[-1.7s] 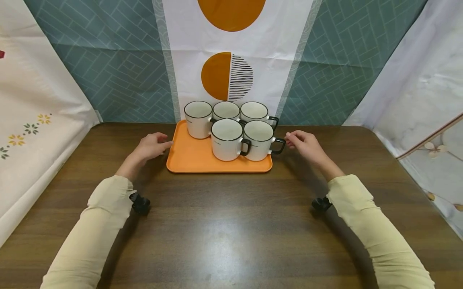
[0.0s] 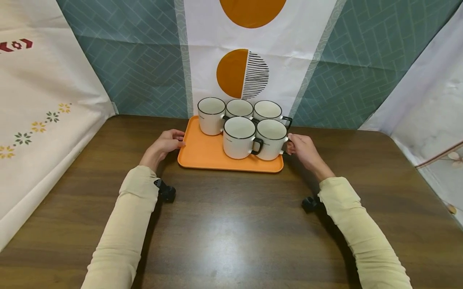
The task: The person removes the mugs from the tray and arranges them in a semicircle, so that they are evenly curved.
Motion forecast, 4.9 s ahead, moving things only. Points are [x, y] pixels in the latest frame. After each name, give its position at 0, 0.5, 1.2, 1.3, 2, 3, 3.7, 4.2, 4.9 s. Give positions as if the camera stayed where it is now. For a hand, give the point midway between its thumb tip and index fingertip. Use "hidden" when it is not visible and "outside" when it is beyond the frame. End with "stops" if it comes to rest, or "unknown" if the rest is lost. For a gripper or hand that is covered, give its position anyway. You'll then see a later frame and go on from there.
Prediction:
white mug with black rim and handle: [271, 140] [273, 137] [303, 104] [307, 100] [315, 114] [304, 122] stops
right hand: [290, 141] [294, 137] [331, 107] [335, 104] [336, 117] [320, 127] [317, 125] [330, 111] [264, 135]

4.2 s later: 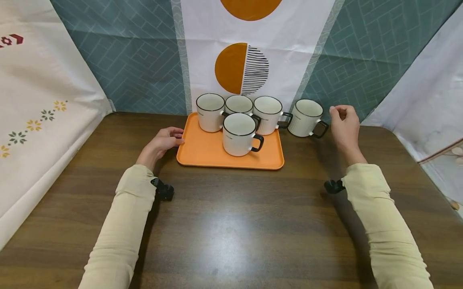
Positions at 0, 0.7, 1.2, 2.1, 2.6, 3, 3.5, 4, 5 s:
white mug with black rim and handle: [239, 134] [239, 134] [239, 135] [239, 138] [241, 143] [249, 138] [274, 111] [309, 88] [351, 109]
right hand: [331, 107] [264, 131] [252, 141] [256, 144] [259, 148] [268, 145] [296, 121] [333, 97] [366, 117]

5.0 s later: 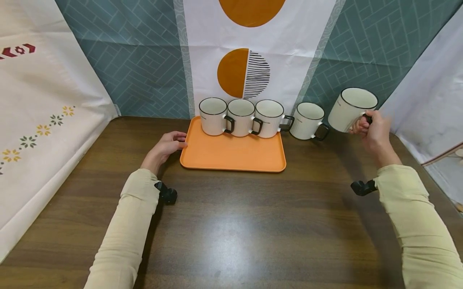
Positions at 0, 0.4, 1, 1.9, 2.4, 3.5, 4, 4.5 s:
white mug with black rim and handle: [352, 111] [342, 126] [339, 130] stops
right hand: [367, 119] [356, 133] [350, 139] [341, 139] [344, 137] [292, 115] [287, 117] [278, 124]

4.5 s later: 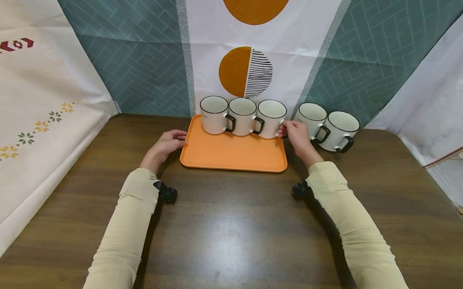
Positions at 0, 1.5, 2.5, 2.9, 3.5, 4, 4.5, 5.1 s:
white mug with black rim and handle: [271, 119] [295, 100] [385, 89] [396, 108] [386, 137] [373, 148] [367, 150] [365, 151]
right hand: [280, 124] [310, 105] [412, 97] [424, 117] [410, 143] [394, 154] [381, 163] [375, 165]

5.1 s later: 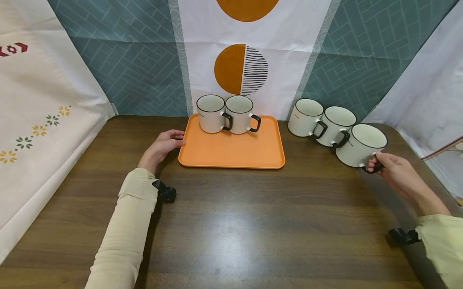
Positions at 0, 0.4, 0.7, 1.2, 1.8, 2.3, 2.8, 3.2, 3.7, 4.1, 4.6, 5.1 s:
white mug with black rim and handle: [239, 115] [239, 115] [239, 115] [239, 115] [239, 115] [239, 115] [239, 115] [239, 114] [239, 114] [240, 115] [248, 120] [261, 120]
right hand: [372, 159] [370, 158] [366, 160] [382, 150] [335, 126] [280, 124] [253, 117] [248, 118] [248, 120] [250, 121] [260, 123] [275, 124]

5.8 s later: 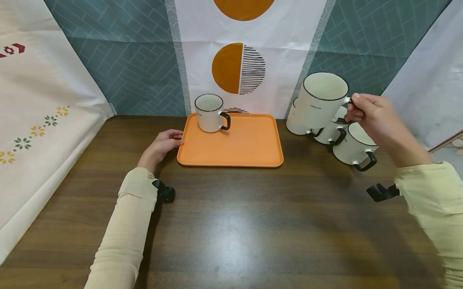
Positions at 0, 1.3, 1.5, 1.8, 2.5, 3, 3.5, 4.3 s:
white mug with black rim and handle: [320, 100] [411, 130] [420, 133] [411, 148] [393, 171] [381, 173] [369, 171] [365, 170]

